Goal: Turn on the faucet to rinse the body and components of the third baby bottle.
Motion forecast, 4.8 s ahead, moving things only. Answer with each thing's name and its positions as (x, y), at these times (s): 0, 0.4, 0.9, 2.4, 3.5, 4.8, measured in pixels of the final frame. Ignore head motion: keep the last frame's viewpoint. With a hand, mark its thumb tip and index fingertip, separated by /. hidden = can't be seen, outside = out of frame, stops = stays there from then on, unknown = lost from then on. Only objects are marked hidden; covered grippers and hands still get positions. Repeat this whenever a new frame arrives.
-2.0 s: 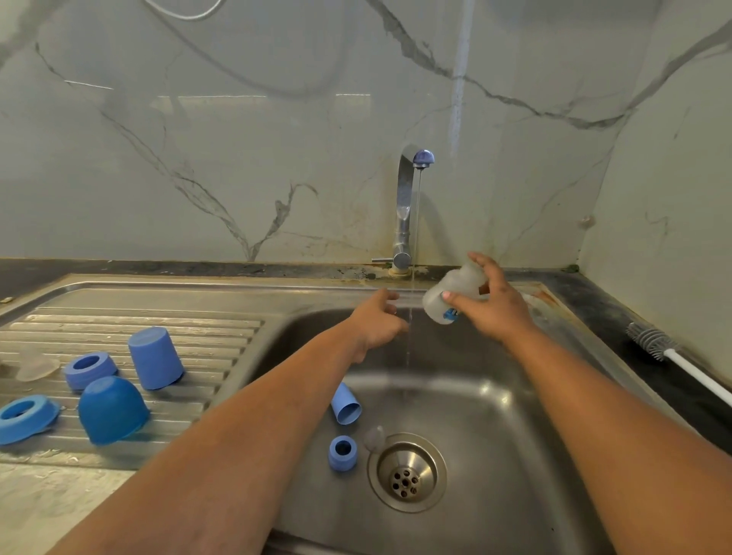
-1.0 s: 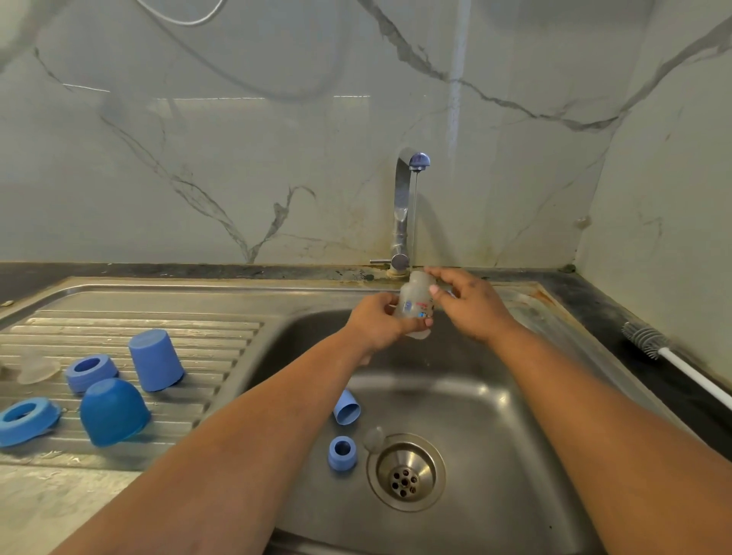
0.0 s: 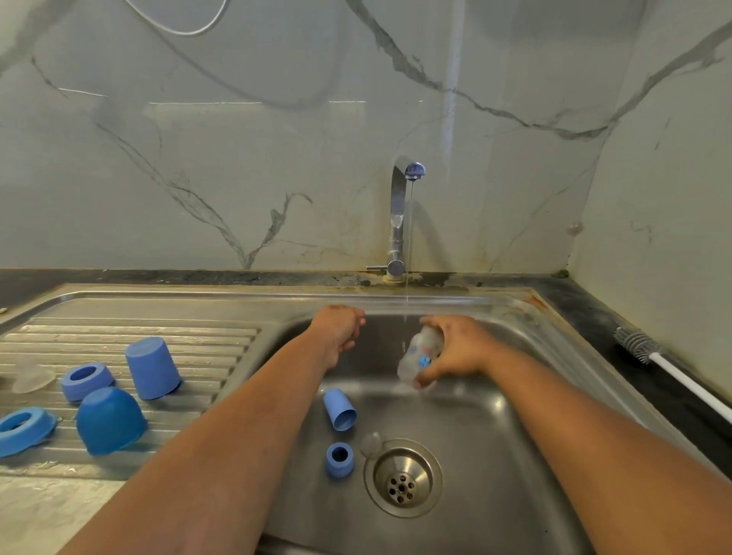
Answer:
translucent baby bottle with cartoon print: (420, 355) (432, 342) (446, 321) (428, 309) (421, 308) (245, 303)
left hand: (354, 327)/(368, 316) (365, 333)/(378, 321) (391, 329)/(394, 328) (397, 310)/(403, 312) (368, 309)/(377, 319) outside
right hand: (420, 376)/(428, 310) (421, 362)/(443, 307) (458, 306)/(442, 322) (430, 294)/(441, 304) (422, 297)/(434, 292) (219, 309)/(263, 270)

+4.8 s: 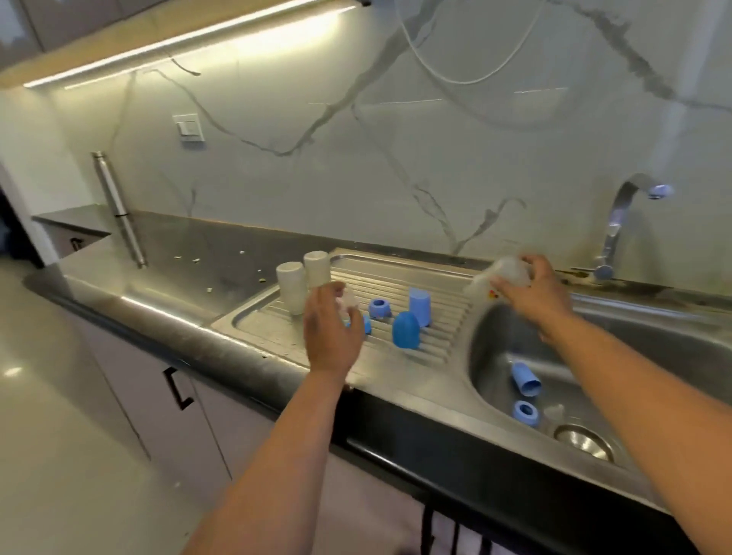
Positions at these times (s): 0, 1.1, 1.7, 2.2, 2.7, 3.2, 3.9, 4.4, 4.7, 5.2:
translucent baby bottle with cartoon print: (499, 279) (340, 263) stops
clear silicone bottle nipple: (554, 413) hidden hidden hidden hidden (604, 321) (611, 309) (602, 302) (608, 308) (616, 310)
left hand: (351, 306)/(342, 288) (259, 291)/(250, 276) (308, 278)/(289, 263) (568, 330)/(552, 317) (535, 319)/(530, 311) (599, 308)/(590, 307) (612, 303)/(621, 305) (608, 304)/(609, 306) (609, 304)/(617, 308) (622, 308)/(611, 304)
right hand: (489, 280)/(515, 259) (334, 266)/(338, 243) (371, 255)/(367, 220) (587, 354)/(589, 343) (561, 418)/(552, 411) (616, 322)/(611, 322) (622, 292)/(624, 312) (604, 299)/(604, 299) (617, 291)/(625, 318) (622, 319)/(629, 314)

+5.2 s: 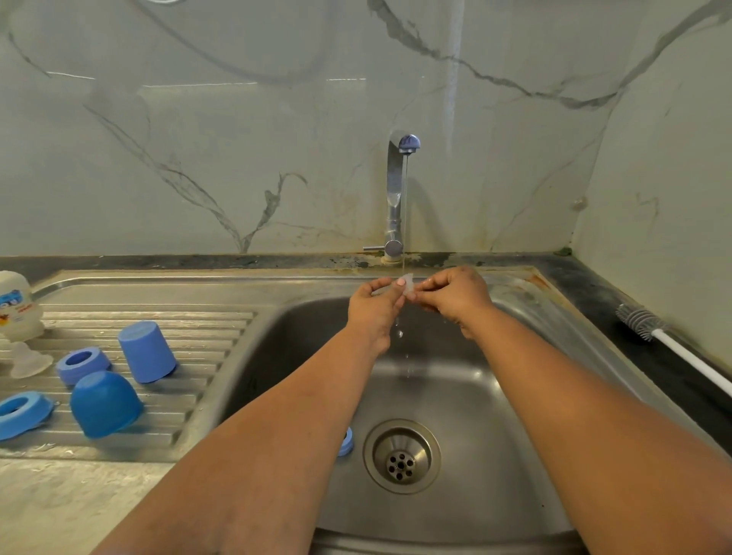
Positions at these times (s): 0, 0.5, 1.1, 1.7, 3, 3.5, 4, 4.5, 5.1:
left hand: (405, 286)/(397, 282) (408, 289)/(394, 272) (404, 290)/(403, 277) (395, 292)/(404, 289) (400, 293)/(397, 281) (368, 312)/(370, 289) (373, 302)/(378, 288) (392, 286)/(392, 285) (393, 300)/(400, 297)
right hand: (407, 299)/(413, 290) (426, 285)/(413, 269) (437, 294)/(397, 272) (441, 292)/(412, 261) (392, 283)/(396, 272) (394, 294)/(405, 278) (403, 289)/(414, 271) (396, 300)/(404, 269) (408, 281)/(403, 269)

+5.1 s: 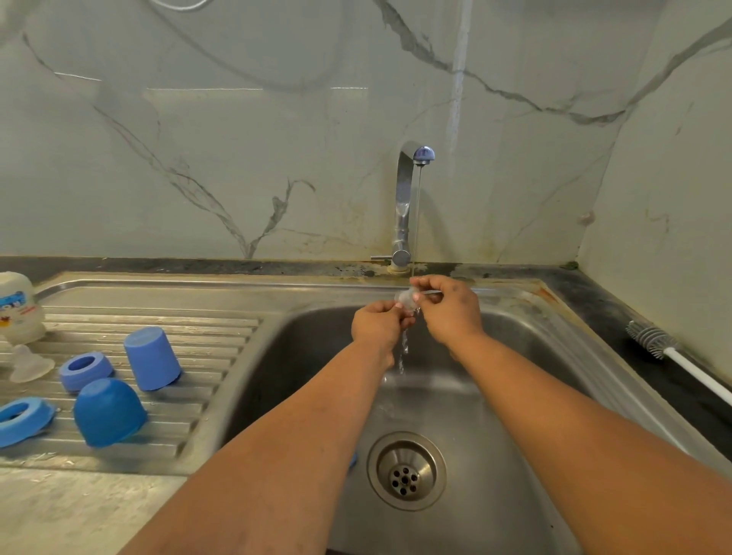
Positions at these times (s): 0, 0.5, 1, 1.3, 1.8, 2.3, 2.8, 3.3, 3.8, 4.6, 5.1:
clear silicone bottle nipple: (407, 301) (403, 305) (416, 303) (418, 302) (404, 294) (409, 292) (419, 282) (419, 282) (442, 296) (247, 329) (42, 313)
left hand: (401, 310)/(408, 308) (398, 312)/(404, 307) (410, 307)/(414, 305) (405, 305)/(413, 305) (409, 298)/(409, 298) (413, 304)/(396, 286) (391, 305)/(400, 294) (385, 309)/(379, 295) (384, 360)/(386, 351) (96, 375)/(84, 354) outside
right hand: (417, 292)/(411, 280) (413, 295)/(407, 290) (420, 300)/(421, 294) (412, 300)/(412, 293) (412, 301)/(415, 298) (428, 310)/(415, 293) (412, 293)/(425, 277) (418, 292)/(423, 274) (462, 282)/(458, 283) (257, 321)/(239, 321) (36, 312)/(40, 301)

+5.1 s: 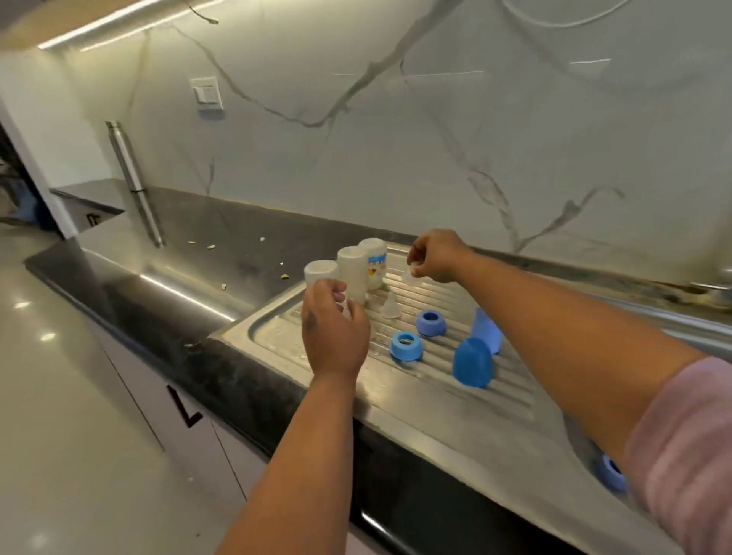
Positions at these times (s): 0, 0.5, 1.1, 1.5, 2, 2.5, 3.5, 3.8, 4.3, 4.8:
clear silicone bottle nipple: (412, 275) (405, 290) stops
small blue bottle screw ring: (613, 473) (613, 473) (613, 473) (610, 465) (719, 375) outside outside (717, 318) outside outside
left hand: (351, 300)/(343, 288) (354, 298)/(348, 282) (437, 306)/(437, 293) (661, 377)/(666, 366) (672, 379)/(677, 376) outside outside outside outside outside
right hand: (411, 274)/(410, 266) (402, 286)/(406, 279) (577, 291)/(579, 289) (648, 487)/(601, 440) outside/(729, 372) outside outside outside outside outside

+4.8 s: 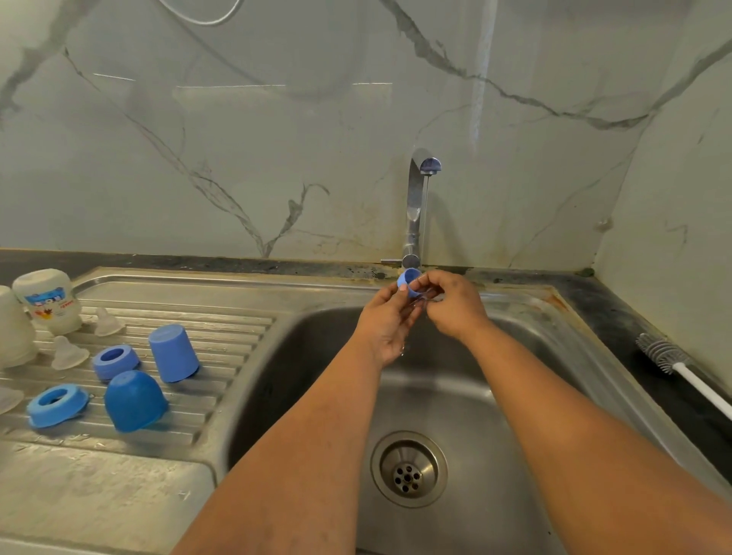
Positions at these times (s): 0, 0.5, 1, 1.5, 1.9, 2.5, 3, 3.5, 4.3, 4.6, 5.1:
small blue bottle screw ring: (409, 284) (408, 295) (405, 304) (405, 289) (410, 300) (426, 309) (411, 298) (420, 294) (416, 282) (413, 288) (416, 304)
left hand: (408, 289)/(417, 284) (396, 289)/(410, 290) (392, 290)/(405, 298) (409, 291)/(415, 285) (404, 289)/(417, 298) (409, 303)/(428, 312) (405, 300)/(413, 298) (418, 294)/(425, 294) (409, 282)/(422, 285) (408, 291)/(413, 289) (400, 297)/(414, 303)
right hand: (429, 306)/(412, 293) (437, 313)/(405, 295) (425, 311)/(402, 306) (418, 306)/(407, 292) (434, 315)/(415, 303) (441, 291)/(434, 296) (419, 298)/(413, 282) (429, 290)/(417, 277) (415, 296)/(412, 283) (439, 300)/(410, 293) (436, 309)/(423, 294)

